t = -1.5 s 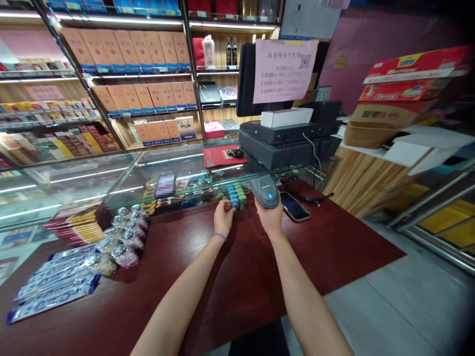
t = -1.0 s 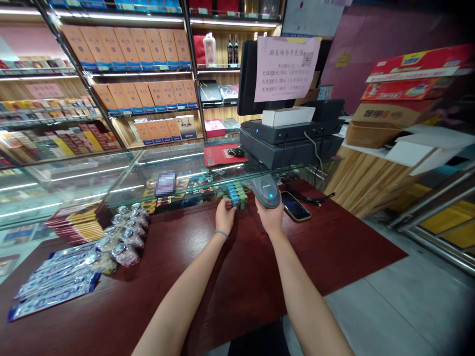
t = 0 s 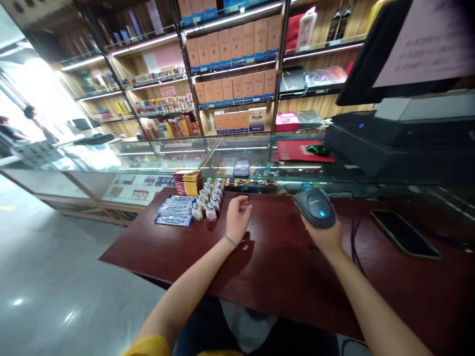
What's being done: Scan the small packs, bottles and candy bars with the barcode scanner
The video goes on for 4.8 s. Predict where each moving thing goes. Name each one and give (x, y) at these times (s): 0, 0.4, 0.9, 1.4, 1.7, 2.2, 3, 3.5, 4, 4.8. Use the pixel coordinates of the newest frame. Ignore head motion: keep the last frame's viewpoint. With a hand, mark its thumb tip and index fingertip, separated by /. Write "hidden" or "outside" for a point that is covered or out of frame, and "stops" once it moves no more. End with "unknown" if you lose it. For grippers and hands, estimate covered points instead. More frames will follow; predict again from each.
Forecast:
gray barcode scanner: (315, 208) (287, 221) (272, 232) (266, 239) (263, 247) (283, 223) (359, 202) (362, 203) (359, 202) (300, 214)
small pink candy bottle: (211, 213) (211, 211) (214, 211) (224, 214) (225, 214) (229, 214) (291, 192) stops
left hand: (250, 206)/(248, 198) (211, 211)/(207, 203) (217, 218)/(212, 204) (220, 215)/(217, 201) (222, 215)/(220, 201) (228, 211)/(229, 204) (296, 195)/(292, 187) (295, 193)/(292, 185) (293, 197)/(291, 186) (225, 202)/(221, 193)
right hand: (300, 215)/(313, 206) (281, 230)/(286, 217) (279, 238)/(272, 225) (276, 241)/(267, 227) (271, 247)/(265, 239) (286, 227)/(286, 216) (339, 206)/(356, 204) (340, 204)/(361, 203) (338, 204)/(355, 202) (293, 221)/(302, 212)

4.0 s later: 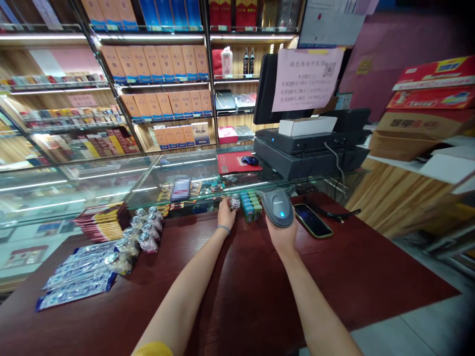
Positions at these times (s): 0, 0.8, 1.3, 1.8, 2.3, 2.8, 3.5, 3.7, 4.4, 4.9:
gray barcode scanner: (278, 208) (237, 232) (221, 249) (223, 249) (210, 273) (216, 260) (261, 215) (274, 210) stops
small pink candy bottle: (148, 242) (148, 242) (145, 244) (154, 243) (163, 248) (159, 249) (185, 229) (208, 217) (237, 207) (236, 206)
left hand: (236, 210)/(232, 200) (155, 242)/(148, 232) (159, 250)/(142, 233) (155, 246)/(147, 232) (156, 247)/(162, 234) (149, 246)/(156, 237) (186, 232)/(186, 222) (212, 221)/(208, 211) (239, 214)/(235, 206) (240, 217)/(233, 205)
right hand: (265, 213)/(276, 208) (232, 242)/(239, 229) (224, 255)/(222, 242) (226, 255)/(222, 241) (220, 271)/(209, 263) (226, 261)/(216, 248) (253, 224)/(263, 211) (263, 217)/(275, 208) stops

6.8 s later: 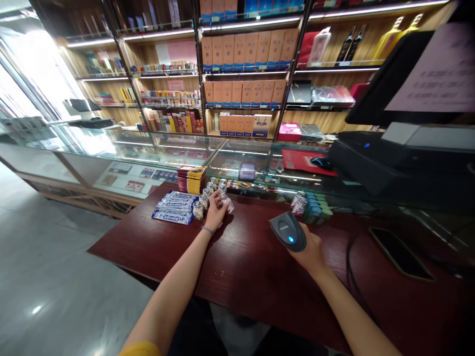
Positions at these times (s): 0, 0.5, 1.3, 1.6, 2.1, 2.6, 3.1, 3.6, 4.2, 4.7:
gray barcode scanner: (288, 231) (274, 240) (280, 236) (294, 226) (339, 215) (357, 214) (359, 216) (347, 216) (302, 223) (279, 231)
small pink candy bottle: (226, 203) (231, 205) (230, 211) (231, 206) (271, 205) (303, 210) stops
left hand: (229, 203)/(222, 192) (227, 203)/(226, 193) (226, 199)/(230, 202) (233, 205)/(230, 197) (276, 210)/(270, 199) (308, 220)/(304, 208) (307, 220)/(303, 208) (266, 203)/(260, 190) (229, 197)/(222, 183) (229, 201)/(223, 188)
right hand: (289, 236)/(290, 224) (284, 247)/(275, 226) (289, 242)/(282, 229) (297, 233)/(299, 220) (331, 222)/(345, 215) (345, 221)/(360, 217) (346, 219)/(361, 217) (335, 220)/(353, 218) (299, 228)/(306, 219) (286, 237)/(283, 225)

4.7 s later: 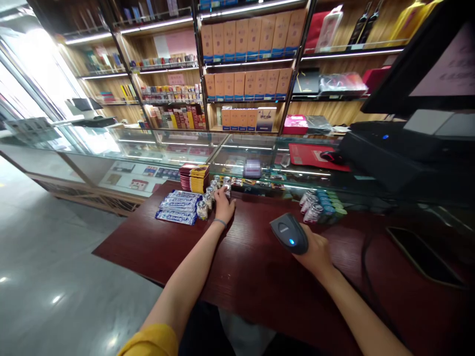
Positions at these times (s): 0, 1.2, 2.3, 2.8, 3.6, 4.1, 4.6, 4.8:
gray barcode scanner: (289, 233) (278, 244) (303, 228) (375, 215) (408, 217) (407, 218) (358, 216) (326, 219)
small pink candy bottle: (226, 192) (240, 203) (233, 201) (264, 197) (319, 220) stops
left hand: (233, 200)/(227, 187) (236, 198)/(236, 187) (233, 194)/(233, 193) (266, 197)/(263, 191) (318, 229)/(315, 217) (318, 231)/(307, 211) (239, 192)/(231, 181) (239, 191)/(228, 177)
right hand: (296, 240)/(293, 226) (289, 251)/(281, 233) (306, 235)/(309, 221) (357, 221)/(378, 217) (385, 222)/(405, 222) (383, 222)/(404, 224) (339, 220)/(357, 217) (314, 225)/(326, 218)

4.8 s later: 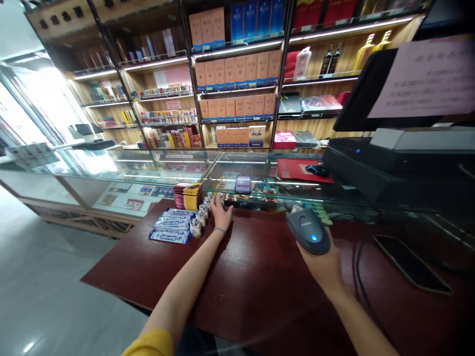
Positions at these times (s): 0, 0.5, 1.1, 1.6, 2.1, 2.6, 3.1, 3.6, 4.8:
gray barcode scanner: (309, 230) (288, 241) (290, 238) (270, 253) (271, 254) (281, 245) (332, 224) (362, 221) (364, 220)
small pink candy bottle: (220, 200) (223, 201) (238, 209) (235, 218) (236, 217) (230, 220) (253, 223) (308, 242) (310, 246)
left hand: (231, 207)/(220, 194) (230, 207)/(224, 197) (237, 208)/(230, 200) (232, 212)/(234, 208) (231, 211)/(234, 208) (226, 210)/(230, 211) (257, 222)/(254, 212) (314, 253)/(307, 235) (268, 228)/(257, 213)
right hand: (298, 237)/(309, 229) (287, 247)/(288, 234) (288, 246)/(292, 234) (281, 262)/(272, 239) (282, 264)/(274, 246) (289, 254)/(285, 238) (326, 232)/(340, 225) (350, 229)/(369, 227) (344, 226)/(364, 223)

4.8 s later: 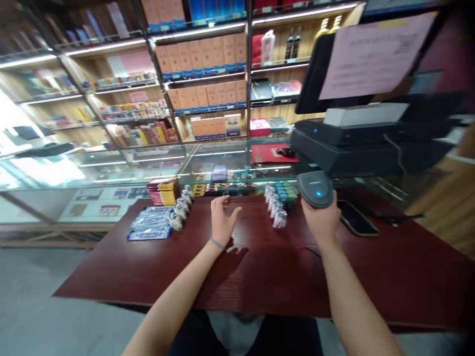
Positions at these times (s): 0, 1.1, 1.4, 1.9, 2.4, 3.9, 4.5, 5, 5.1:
gray barcode scanner: (315, 189) (235, 239) (236, 238) (231, 253) (233, 246) (308, 195) (310, 194) (307, 195) (306, 195)
small yellow candy bottle: (177, 222) (174, 217) (192, 222) (196, 225) (188, 224) (246, 194) (257, 189) stops
left hand: (240, 209)/(229, 197) (181, 222)/(168, 214) (187, 223)/(185, 213) (193, 223)/(192, 215) (179, 219)/(183, 216) (250, 198)/(245, 192) (264, 194)/(259, 188) (264, 197)/(257, 187) (263, 198)/(255, 186)
right hand: (301, 196)/(316, 191) (242, 241)/(235, 230) (244, 242)/(237, 227) (240, 253)/(234, 245) (241, 246)/(234, 235) (296, 202)/(309, 195) (300, 199)/(311, 194) (297, 200)/(309, 195) (296, 200)/(308, 196)

